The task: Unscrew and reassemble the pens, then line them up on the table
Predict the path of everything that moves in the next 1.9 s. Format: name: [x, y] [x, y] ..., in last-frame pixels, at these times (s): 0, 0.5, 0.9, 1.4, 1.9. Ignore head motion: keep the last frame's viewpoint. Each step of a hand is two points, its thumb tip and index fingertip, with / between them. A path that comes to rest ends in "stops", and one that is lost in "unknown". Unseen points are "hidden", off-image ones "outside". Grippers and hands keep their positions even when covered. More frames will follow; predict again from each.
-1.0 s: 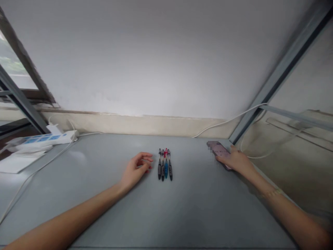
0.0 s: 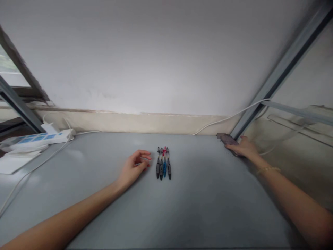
black pen with clear barrel: [158, 163] [158, 163] [158, 163] [160, 166] [171, 187]
black pen with clear barrel: [161, 164] [161, 164] [161, 163] [163, 167] [174, 188]
pen with red top and blue grip: [165, 162] [165, 162] [165, 163] [167, 166] [177, 186]
black pen with clear barrel: [169, 164] [169, 164] [168, 163] [170, 166] [181, 187]
left hand: [149, 161]/[150, 155] [156, 184]/[160, 164] [163, 182]/[166, 168] [165, 184]/[166, 176] [175, 219]/[178, 204]
right hand: [230, 142]/[233, 139] [191, 162]/[188, 155] [164, 175]/[160, 164] [164, 182]/[160, 172] [186, 215]/[179, 207]

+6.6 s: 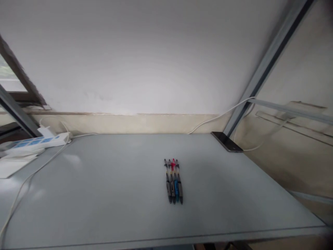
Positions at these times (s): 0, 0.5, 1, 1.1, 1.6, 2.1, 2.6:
black pen with clear barrel: [168, 181] [168, 181] [168, 181] [168, 181] [168, 182] [164, 181] [161, 185]

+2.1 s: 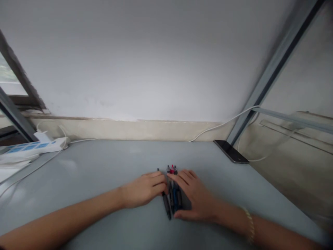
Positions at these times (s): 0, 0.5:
black pen with clear barrel: [164, 194] [161, 201]
left hand: [165, 191]/[166, 194] [160, 201]/[169, 207]
right hand: [170, 214]/[166, 179] [164, 215]/[165, 241]

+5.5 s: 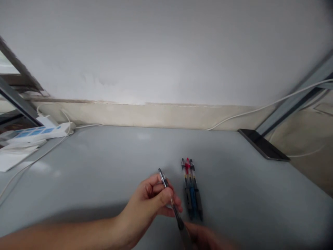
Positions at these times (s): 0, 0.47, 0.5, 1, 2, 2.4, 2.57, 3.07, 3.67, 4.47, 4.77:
left hand: [177, 187]/[173, 193] [174, 188]/[174, 194] [174, 187]/[173, 194] [171, 186]/[170, 190] [170, 187]/[166, 193] [169, 187]/[167, 192] [170, 188]/[167, 194] [171, 189]/[167, 197] [171, 190]/[169, 195] [171, 187]/[169, 191] [175, 188]/[169, 193]

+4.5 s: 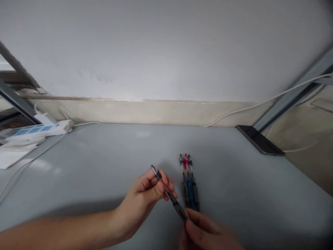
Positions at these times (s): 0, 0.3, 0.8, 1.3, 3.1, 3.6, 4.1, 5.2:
black pen with clear barrel: [172, 199] [174, 201] [169, 190] [182, 225] [170, 194] [170, 192] [169, 191] [179, 168]
left hand: [169, 180]/[167, 184] [172, 182]/[167, 186] [168, 167]/[168, 168] [190, 200]/[189, 198] [174, 170]/[168, 160] [171, 168]/[165, 159] [170, 166]/[164, 158] [178, 155]/[175, 147]
right hand: [185, 217]/[184, 236] [188, 209]/outside [187, 203]/[176, 194] outside [199, 190]/[188, 191] [199, 195]/[188, 196] unknown

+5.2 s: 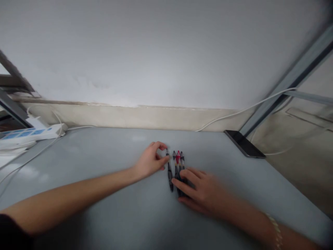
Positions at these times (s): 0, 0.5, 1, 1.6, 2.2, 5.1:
black pen with clear barrel: [177, 174] [176, 176] [189, 173] [196, 169] [173, 192] [164, 190]
left hand: [169, 158]/[167, 151] [163, 197]/[177, 190] [162, 199]/[176, 196] [159, 189]/[165, 166] [156, 173]/[160, 173] [141, 155]/[143, 166]
right hand: [179, 193]/[174, 181] [183, 196]/[176, 196] [200, 179]/[192, 176] [218, 168]/[211, 166] [183, 198]/[179, 227] unknown

